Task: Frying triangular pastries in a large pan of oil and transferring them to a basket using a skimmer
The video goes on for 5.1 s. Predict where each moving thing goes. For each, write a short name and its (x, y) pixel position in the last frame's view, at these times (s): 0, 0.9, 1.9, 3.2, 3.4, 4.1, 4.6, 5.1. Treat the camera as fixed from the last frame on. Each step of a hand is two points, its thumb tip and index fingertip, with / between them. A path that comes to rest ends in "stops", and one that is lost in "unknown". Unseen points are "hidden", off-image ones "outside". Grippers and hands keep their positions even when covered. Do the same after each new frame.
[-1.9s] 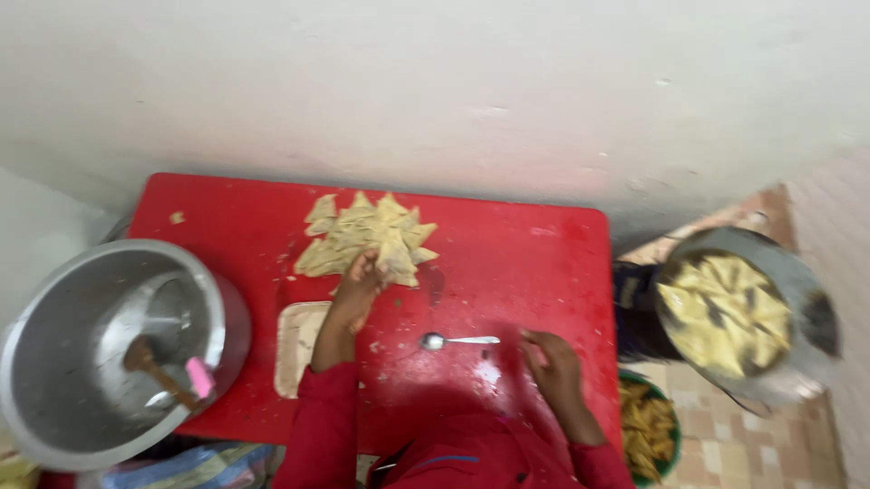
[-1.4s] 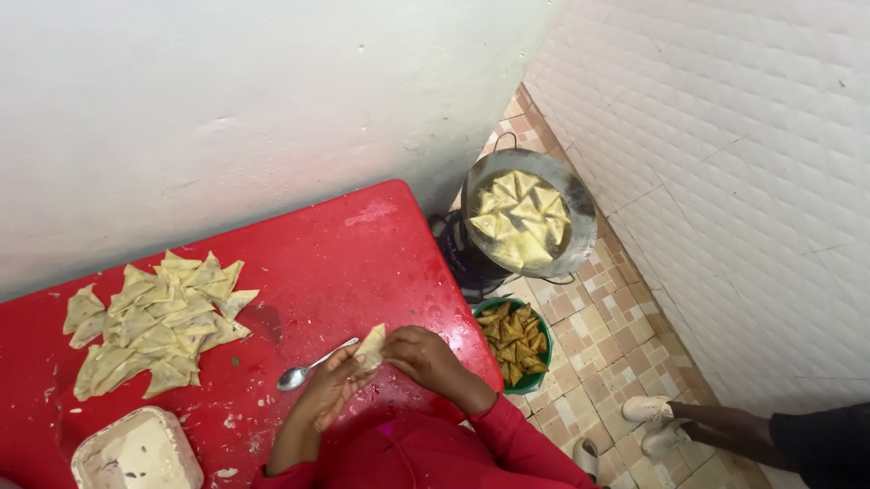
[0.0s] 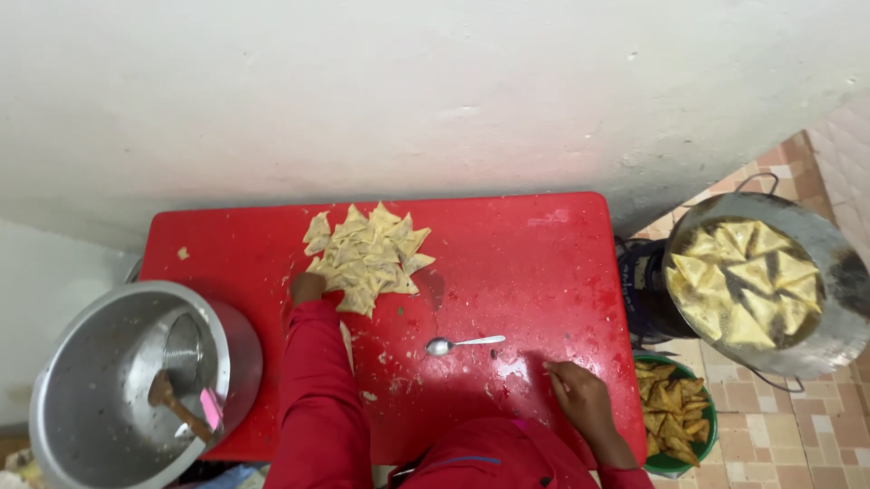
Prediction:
triangular pastry: (319, 269) (495, 347) (779, 312) hidden hidden hidden hidden hidden
triangular pastry: hidden (309, 278) (309, 278) (311, 265) (320, 238) (522, 357) (712, 269) (686, 250)
left hand: (322, 286)/(320, 288) (487, 345)/(483, 343) (450, 351)/(446, 339) (311, 258)/(297, 272) (330, 248)/(321, 263) (512, 348)/(521, 348) (467, 337)/(473, 333) (451, 340)/(453, 335)
right hand: (551, 373)/(544, 365) (509, 362)/(509, 353) (793, 322)/(783, 309) (562, 383)/(558, 372) (548, 377)/(540, 364) (531, 367)/(530, 360) (712, 308)/(705, 304) (677, 267)/(676, 260)

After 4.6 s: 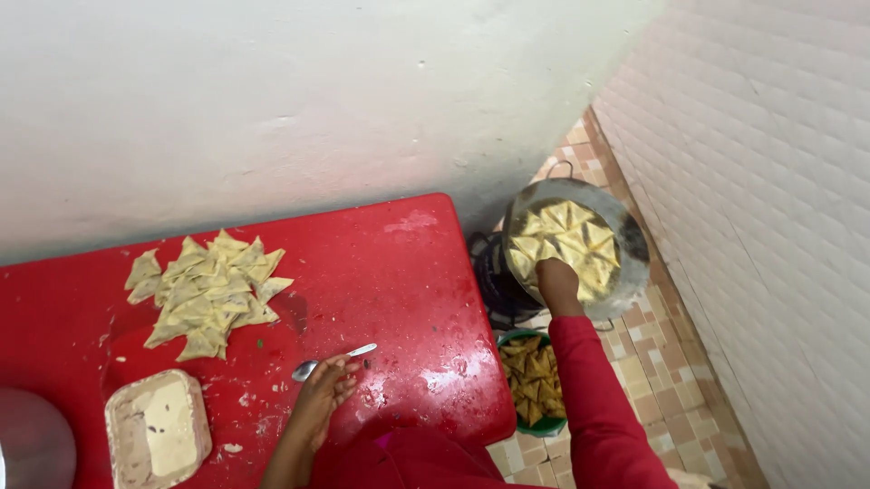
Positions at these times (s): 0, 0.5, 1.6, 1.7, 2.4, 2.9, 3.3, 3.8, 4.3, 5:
triangular pastry: (546, 253) (525, 240) hidden hidden hidden hidden hidden hidden hidden hidden
triangular pastry: hidden hidden hidden hidden (145, 323) (388, 361) (456, 347) (597, 269) (583, 268) (584, 268)
left hand: (340, 362)/(348, 356) (325, 369)/(330, 364) (180, 303)/(175, 304) (185, 310)/(181, 316) (143, 311)/(139, 333) (379, 353)/(379, 349) (395, 365)/(389, 357) (407, 368)/(400, 361) (404, 372)/(398, 366) (391, 381)/(388, 373)
right hand: (554, 285)/(547, 283) (520, 255)/(519, 250) (442, 349)/(439, 342) (434, 351)/(432, 343) (416, 349)/(415, 345) (393, 373)/(392, 361) (468, 344)/(466, 343) (605, 278)/(602, 284) (600, 278)/(596, 283) (614, 278)/(606, 271)

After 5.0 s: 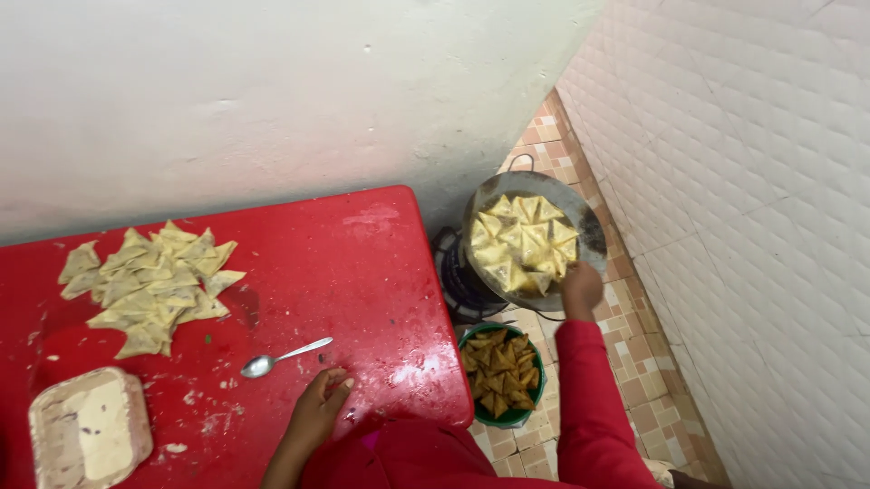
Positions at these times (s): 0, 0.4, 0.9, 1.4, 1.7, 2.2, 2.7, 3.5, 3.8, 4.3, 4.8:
triangular pastry: hidden hidden hidden hidden (170, 328) (173, 348) outside (139, 477) (175, 424) (206, 394) (276, 379)
left hand: (348, 382)/(347, 374) (316, 376)/(322, 372) (257, 371)/(262, 385) (117, 335)/(110, 328) (149, 332)/(146, 331) (161, 362)/(167, 369) outside (129, 471)/(137, 453) (170, 417)/(180, 401) (197, 390)/(209, 371) (270, 372)/(283, 352)
right hand: (576, 274)/(569, 267) (473, 334)/(474, 325) (405, 366)/(406, 347) (409, 385)/(412, 366) (404, 390)/(408, 368) (369, 384)/(371, 362) (137, 435)/(124, 427) (161, 438)/(119, 464) (210, 398)/(169, 418) (255, 386)/(207, 389) (320, 378)/(284, 370)

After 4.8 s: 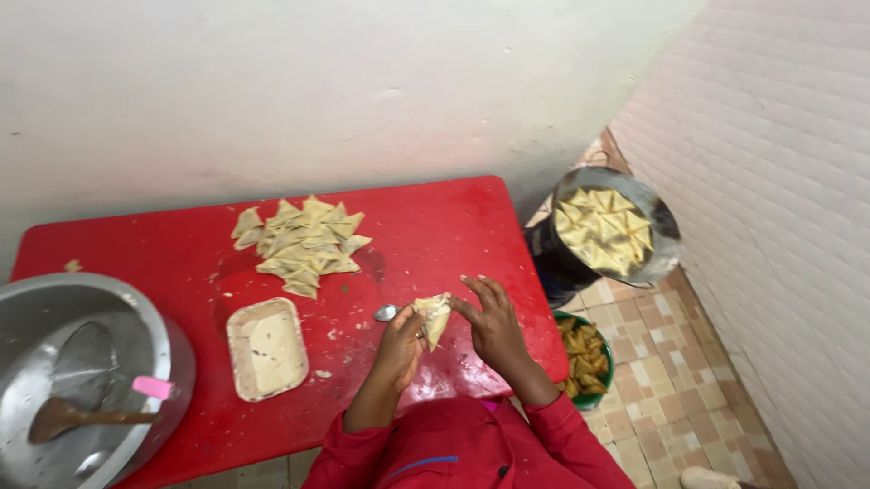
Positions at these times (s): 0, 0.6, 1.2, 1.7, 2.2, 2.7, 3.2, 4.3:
wire skimmer with pink handle: (106, 371) (106, 371) (106, 371) (106, 371) (106, 371) (106, 371) (108, 351) (591, 205)
triangular pastry: (434, 316) (461, 303) (554, 308) (623, 243) hidden hidden hidden hidden
left hand: (423, 314)/(428, 302) (456, 306)/(454, 295) (515, 321)/(510, 312) (462, 353)/(459, 345) (342, 396)/(339, 387) (152, 445)/(175, 438) (127, 345)/(142, 358) (504, 315)/(504, 322)
right hand: (478, 312)/(450, 303) (488, 328)/(486, 320) (569, 311)/(564, 311) (630, 242)/(621, 244) (600, 276)/(600, 264) (596, 287)/(599, 271) (557, 318)/(558, 300) (584, 296)/(581, 286)

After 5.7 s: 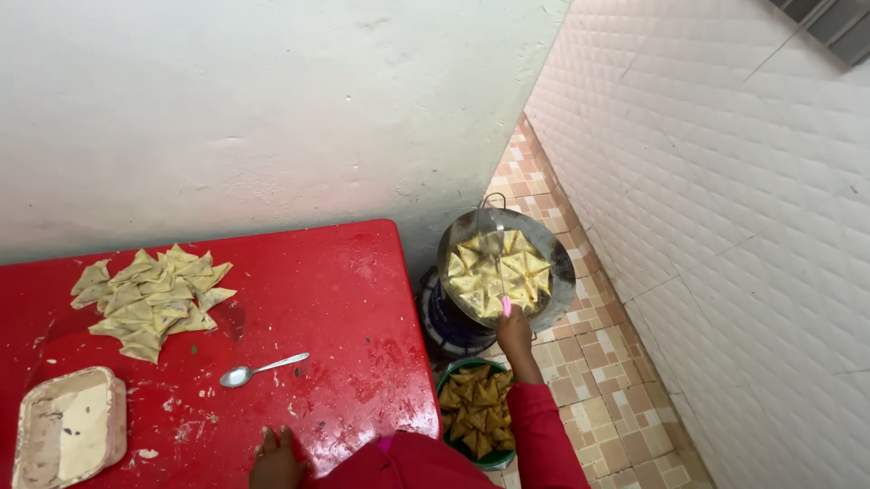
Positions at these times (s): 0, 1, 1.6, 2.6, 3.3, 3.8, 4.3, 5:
wire skimmer with pink handle: (495, 261) (540, 292) (535, 296) (498, 297) (521, 306) (534, 307) (550, 298) (538, 294)
left hand: (310, 460)/(282, 422) (320, 450)/(276, 420) (322, 438)/(295, 429) (328, 447)/(296, 425) (326, 438)/(295, 432) (328, 439)/(299, 430) (329, 435)/(301, 427) (328, 435)/(308, 424)
right hand: (504, 312)/(505, 312) (543, 356)/(547, 355) (535, 362)/(539, 355) (507, 357)/(511, 346) (534, 366)/(535, 359) (544, 367)/(549, 356) (550, 362)/(558, 354) (541, 361)/(545, 354)

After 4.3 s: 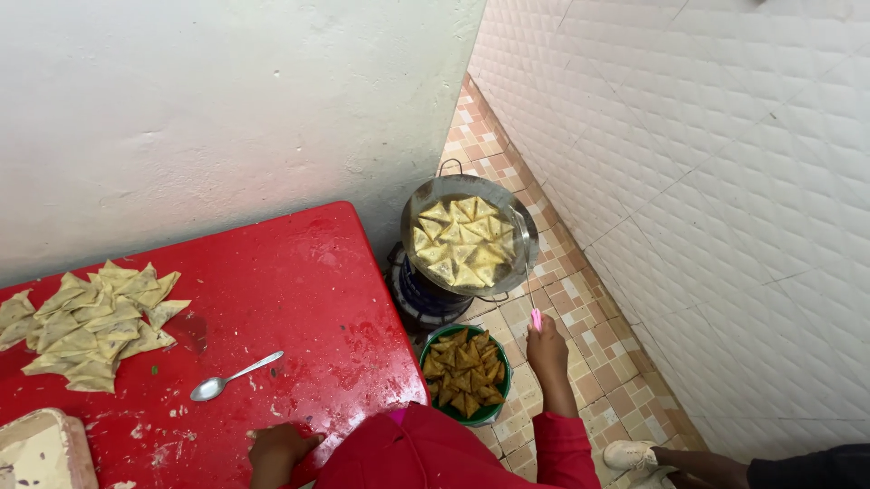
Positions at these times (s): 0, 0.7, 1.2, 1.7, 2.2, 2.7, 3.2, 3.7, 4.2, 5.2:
wire skimmer with pink handle: (525, 264) (512, 262) (518, 258) (491, 252) (462, 256) (450, 262) (468, 263) (489, 269) (481, 277) (512, 266)
left hand: (328, 432)/(297, 429) (327, 432)/(304, 426) (325, 439)/(293, 429) (323, 455)/(271, 429) (324, 452)/(272, 428) (322, 451)/(273, 427) (318, 439)/(276, 427) (329, 434)/(299, 428) (326, 434)/(278, 427) (322, 438)/(275, 429)
right hand: (532, 324)/(539, 315) (523, 325)/(526, 318) (526, 317)/(532, 310) (500, 300)/(502, 289) (479, 308)/(482, 296) (471, 317)/(473, 302) (492, 321)/(494, 305) (505, 334)/(508, 321) (507, 338)/(509, 325) (523, 326)/(529, 314)

